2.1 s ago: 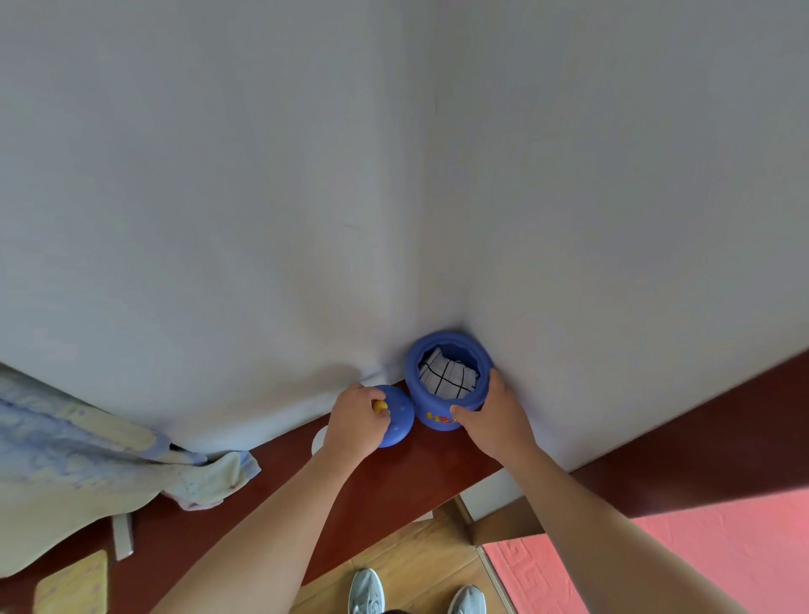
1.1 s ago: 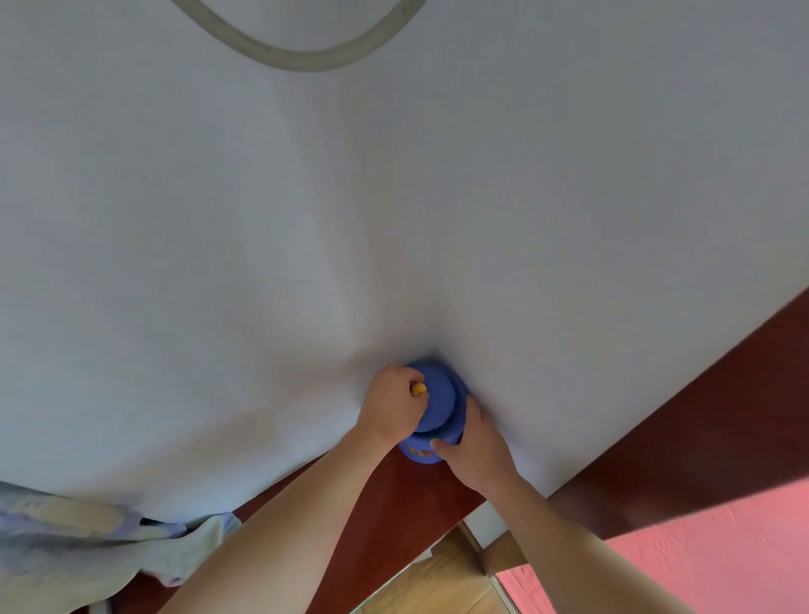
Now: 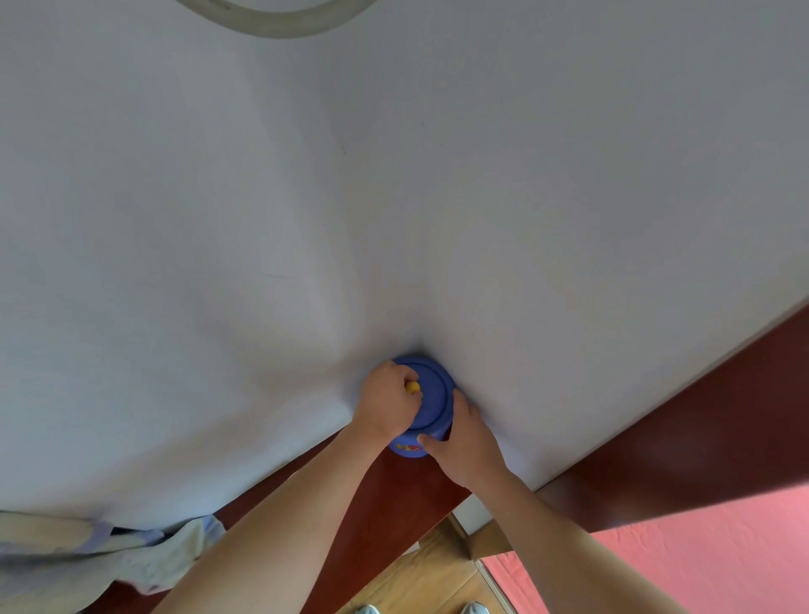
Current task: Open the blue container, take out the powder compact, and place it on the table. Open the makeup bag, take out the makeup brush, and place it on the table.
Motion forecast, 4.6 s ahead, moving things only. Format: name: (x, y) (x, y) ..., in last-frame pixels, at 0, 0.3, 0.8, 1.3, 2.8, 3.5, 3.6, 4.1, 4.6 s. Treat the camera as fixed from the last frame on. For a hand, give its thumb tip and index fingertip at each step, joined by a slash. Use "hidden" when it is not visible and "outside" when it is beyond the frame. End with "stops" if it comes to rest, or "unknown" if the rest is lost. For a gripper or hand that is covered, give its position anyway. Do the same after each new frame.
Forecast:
left hand: (407, 390)/(405, 400) (410, 388)/(413, 386) (411, 389)/(405, 367) (385, 405)/(374, 381) outside outside unknown
right hand: (418, 435)/(447, 384) (418, 435)/(448, 385) (419, 435)/(443, 391) (409, 439)/(437, 381) outside/(372, 612) outside outside unknown

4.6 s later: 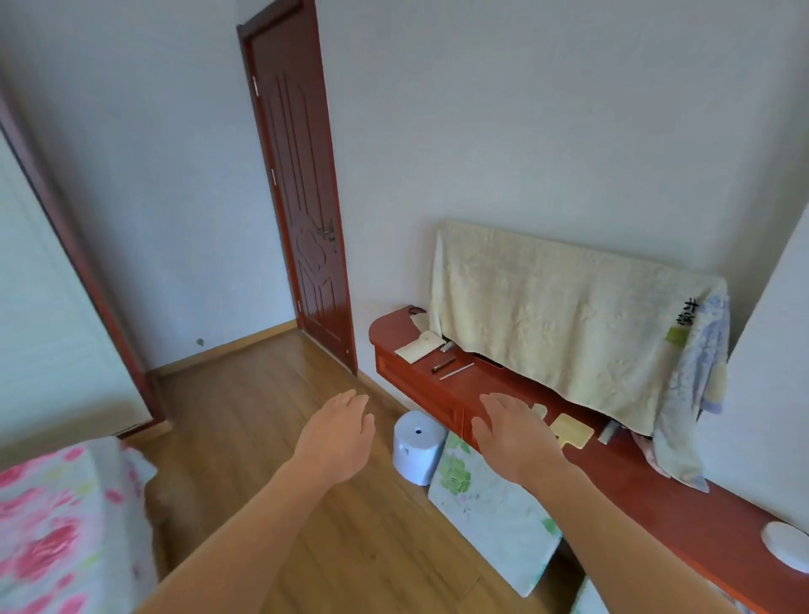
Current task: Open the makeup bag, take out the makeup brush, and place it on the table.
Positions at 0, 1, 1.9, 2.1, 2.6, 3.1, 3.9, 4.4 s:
left hand: (374, 408)/(365, 386) (232, 367)/(227, 354) (293, 303)/(291, 298) (310, 292)/(311, 287) (364, 291)/(370, 287) (395, 296)/(399, 293) (415, 339)/(417, 335) (415, 344)/(420, 341)
right hand: (480, 412)/(484, 405) (317, 346)/(323, 333) (349, 295)/(356, 294) (363, 291)/(371, 292) (403, 302)/(411, 307) (428, 307)/(437, 308) (423, 335)/(430, 330) (423, 339)/(429, 335)

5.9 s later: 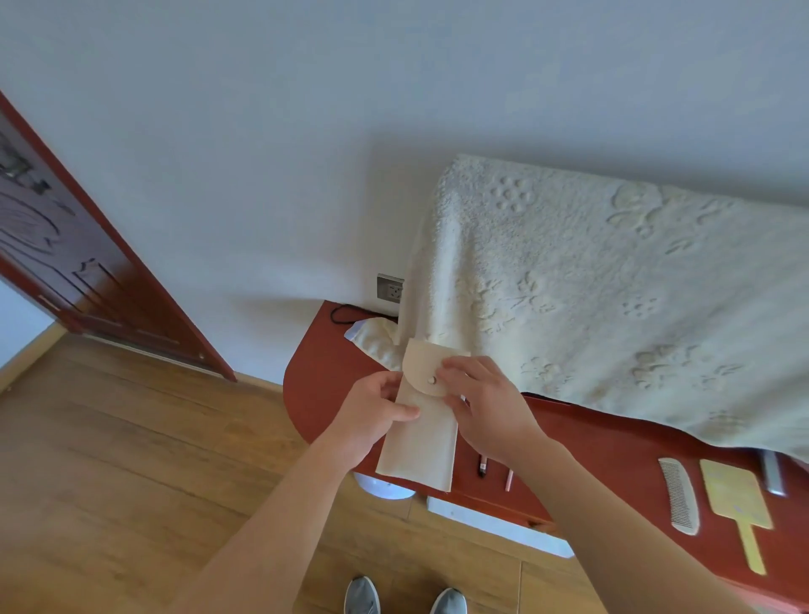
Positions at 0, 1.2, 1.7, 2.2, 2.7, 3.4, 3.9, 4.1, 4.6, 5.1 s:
cream makeup brush pouch: (423, 418) (440, 422) (431, 414) (428, 414) (429, 403) (436, 403) (424, 411) (421, 410) (412, 405) (414, 400)
makeup brush in clear sleeve: hidden hidden hidden hidden hidden (465, 346) (462, 341) (461, 337) (472, 313) (508, 326)
left hand: (420, 417)/(419, 386) (426, 429)/(427, 385) (416, 426)/(421, 378) (415, 423)/(420, 377) (418, 415)/(423, 370) (424, 417)/(431, 374) (412, 424)/(420, 382) (410, 421)/(417, 381) (403, 416)/(408, 378) (404, 411)/(408, 372)
right hand: (452, 398)/(440, 376) (482, 314)/(481, 316) (479, 288)/(482, 266) (482, 296)/(477, 278) (465, 335)/(463, 319) (478, 323)/(477, 324) (490, 295)/(484, 300) (496, 284)/(488, 291) (522, 256)/(512, 259) (557, 267)/(548, 268)

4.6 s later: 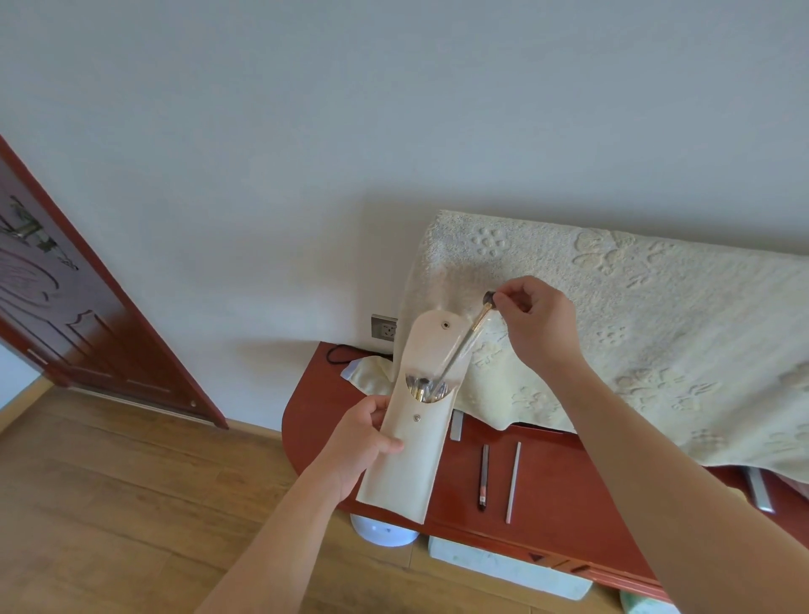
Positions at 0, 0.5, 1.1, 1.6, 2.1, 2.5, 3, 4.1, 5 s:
cream makeup brush pouch: (411, 437) (411, 432) (469, 433) (508, 445) (516, 443) (514, 439) (507, 438) (486, 456) (444, 460)
makeup brush in clear sleeve: (461, 347) (494, 357) (548, 448) (555, 488) (540, 492) (533, 495) stops
left hand: (403, 448)/(405, 411) (404, 444)/(405, 406) (462, 453)/(459, 411) (500, 463)/(494, 423) (510, 459)/(501, 422) (507, 454)/(499, 418) (502, 452)/(493, 416) (478, 472)/(476, 428) (431, 481)/(435, 433)
right hand: (502, 295)/(494, 298) (533, 303)/(526, 305) (563, 390)/(557, 393) (559, 434)/(552, 438) (546, 443)/(541, 448) (539, 446)/(534, 451) (535, 445)/(535, 436) (515, 402)/(519, 381) (469, 376)/(470, 382)

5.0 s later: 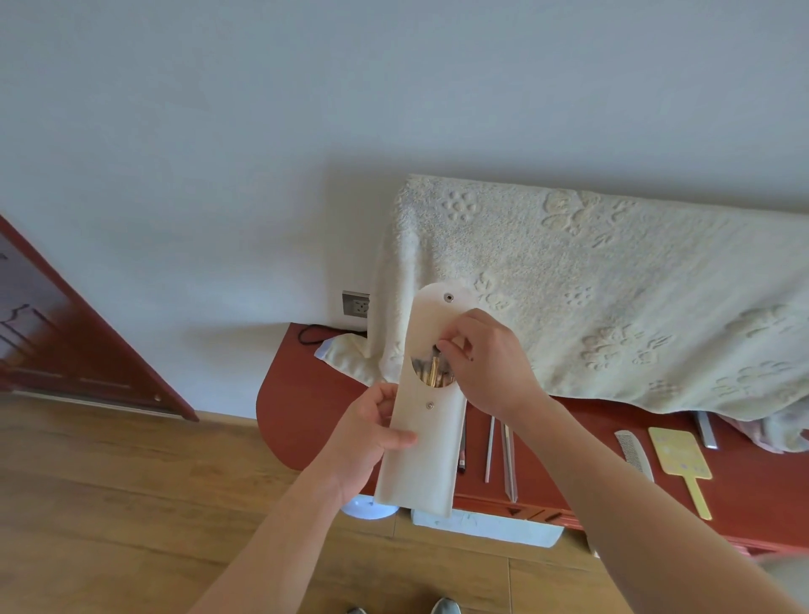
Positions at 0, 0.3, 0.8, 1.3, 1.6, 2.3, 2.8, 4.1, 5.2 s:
cream makeup brush pouch: (425, 425) (422, 431) (414, 425) (408, 432) (405, 431) (475, 402) (490, 397) (491, 400) (448, 425)
makeup brush in clear sleeve: (434, 370) (441, 361) (446, 337) (464, 321) (495, 336) (535, 436) (524, 460) (519, 469) (527, 472)
left hand: (414, 447)/(415, 400) (410, 453)/(413, 408) (401, 446)/(404, 400) (396, 451)/(399, 411) (395, 450)/(397, 412) (471, 421)/(460, 382) (485, 412)/(475, 377) (490, 411)/(476, 382) (436, 443)/(441, 400)
right hand: (446, 343)/(447, 348) (460, 321)/(458, 325) (476, 274)/(467, 281) (511, 258)/(502, 261) (539, 273)/(530, 275) (549, 377)/(547, 381) (536, 406)/(532, 409) (530, 413)/(528, 408) (500, 341)/(496, 323)

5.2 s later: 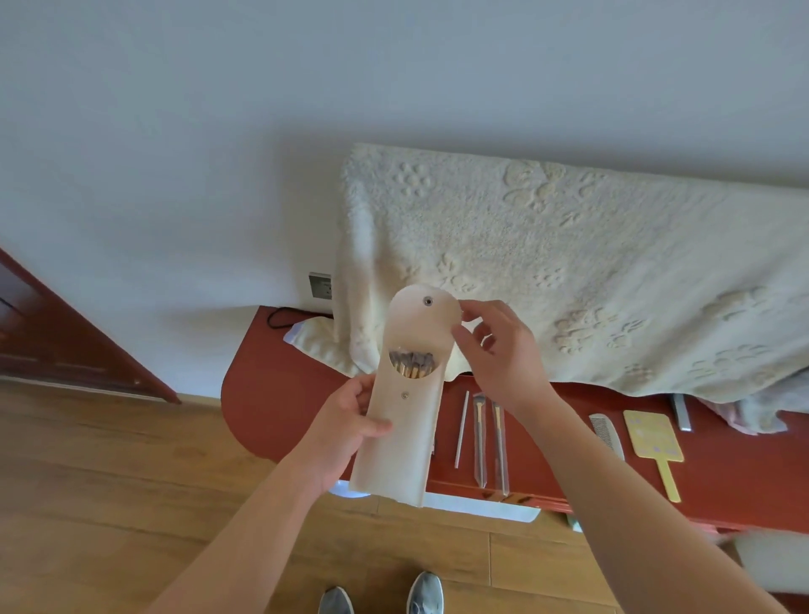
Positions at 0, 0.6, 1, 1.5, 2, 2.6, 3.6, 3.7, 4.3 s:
cream makeup brush pouch: (402, 417) (367, 419) (369, 419) (391, 420) (386, 416) (375, 416) stops
left hand: (390, 435)/(398, 389) (362, 423)/(370, 388) (358, 425)/(370, 389) (398, 399)/(401, 388) (395, 388)/(389, 385) (382, 391)/(376, 387) (378, 391)/(372, 398) (378, 391)/(370, 397) (389, 415)/(372, 396)
right hand: (458, 327)/(455, 308) (401, 385)/(396, 377) (416, 386)/(406, 373) (485, 411)/(478, 401) (513, 457)/(518, 411) stops

